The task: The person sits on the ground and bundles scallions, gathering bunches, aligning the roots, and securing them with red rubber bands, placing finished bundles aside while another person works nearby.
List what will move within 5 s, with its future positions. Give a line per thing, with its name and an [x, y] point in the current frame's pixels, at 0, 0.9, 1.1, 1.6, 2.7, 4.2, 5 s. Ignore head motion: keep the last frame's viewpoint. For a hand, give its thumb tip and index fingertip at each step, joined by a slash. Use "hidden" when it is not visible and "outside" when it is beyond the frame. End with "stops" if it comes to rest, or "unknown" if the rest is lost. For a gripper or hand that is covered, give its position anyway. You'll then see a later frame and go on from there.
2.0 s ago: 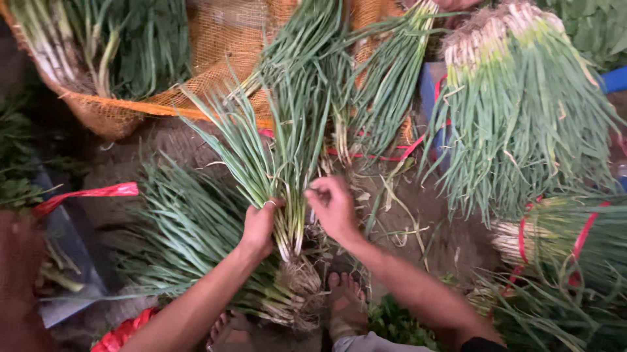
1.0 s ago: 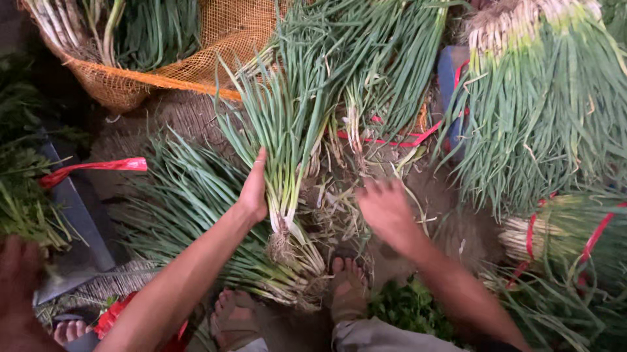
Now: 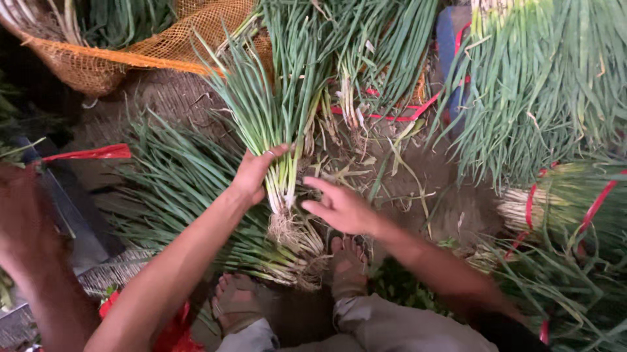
bunch of scallions: [274, 127] [252, 91] [276, 99] [296, 120] [290, 129] [291, 122] [317, 138]
left hand: [284, 148]/[283, 141] [286, 132]/[286, 116] [290, 138]/[293, 126] [297, 158]/[301, 160] [294, 179]/[282, 161] [281, 196]/[288, 166] [296, 215]/[306, 183]
right hand: [308, 204]/[306, 179] [319, 184]/[321, 169] [327, 164]/[330, 153] [308, 167]/[296, 173] [290, 193]/[285, 184] [335, 248]/[328, 247] [321, 167]/[324, 163]

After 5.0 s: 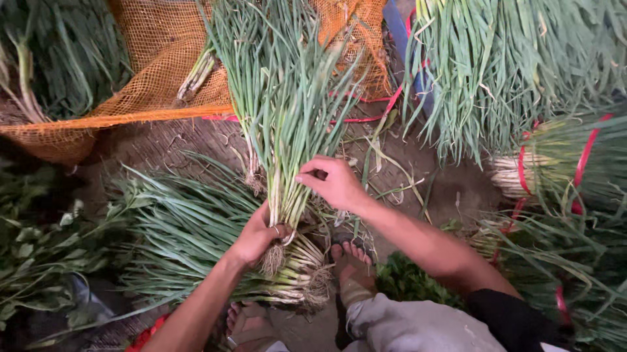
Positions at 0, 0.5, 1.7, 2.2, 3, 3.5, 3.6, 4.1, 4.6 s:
bunch of scallions: [292, 152] [273, 150] [277, 150] [323, 136] [277, 186] [265, 188] [266, 187] stops
left hand: [288, 231]/[291, 198] [278, 221]/[281, 192] [271, 209]/[276, 196] [299, 239]/[292, 207] [291, 222]/[282, 209] [270, 222]/[287, 218] [266, 224]/[284, 217] [286, 227]/[283, 215] [293, 233]/[282, 219]
right hand: [299, 179]/[302, 174] [342, 253]/[341, 248] [297, 232]/[304, 229] [312, 193]/[293, 184] [297, 229]/[286, 216] [292, 236]/[289, 218] [294, 234]/[293, 218] [294, 211]/[294, 190] [287, 203]/[289, 185]

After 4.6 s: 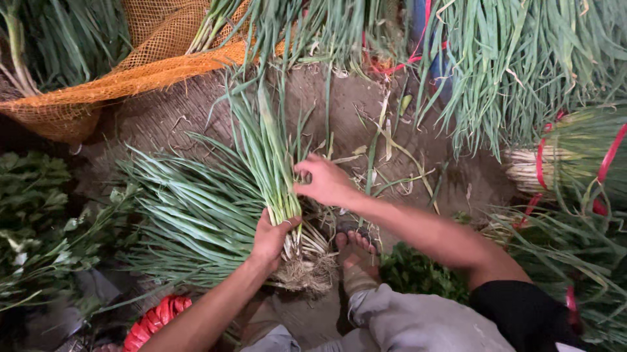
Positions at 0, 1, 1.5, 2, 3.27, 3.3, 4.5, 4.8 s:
bunch of scallions: [271, 166] [273, 157] [273, 157] [271, 150] [266, 147] [266, 148] [272, 160] [279, 161]
left hand: [298, 219]/[287, 204] [292, 198]/[297, 196] [280, 184]/[293, 189] [288, 201]/[286, 191] [253, 159]/[281, 168] [253, 160]/[281, 169] [270, 196]/[277, 185] [279, 192]/[286, 183]
right hand: [292, 189]/[295, 170] [298, 262]/[297, 261] [361, 265]/[355, 268] [291, 177]/[292, 154] [371, 205]/[360, 200] [376, 187]/[365, 183] [359, 132]/[368, 136] [314, 177]/[313, 164]

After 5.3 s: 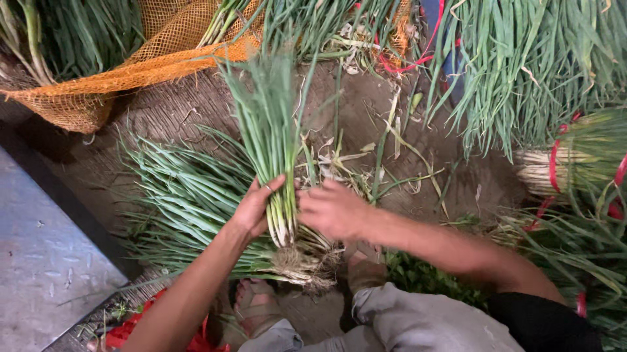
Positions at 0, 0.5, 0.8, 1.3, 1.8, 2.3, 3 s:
bunch of scallions: [273, 152] [255, 147] [255, 145] [270, 146] [228, 118] [282, 132] [299, 133]
left hand: [282, 178]/[289, 174] [270, 168]/[272, 166] [263, 162]/[268, 166] [277, 162]/[278, 160] [211, 122]/[232, 106] [294, 190]/[298, 185] [298, 200]/[299, 185]
right hand: [317, 222]/[305, 218] [372, 316]/[367, 309] [324, 225]/[324, 218] [297, 264]/[299, 264] [347, 179]/[353, 156] [294, 200]/[300, 181] [302, 184]/[304, 182]

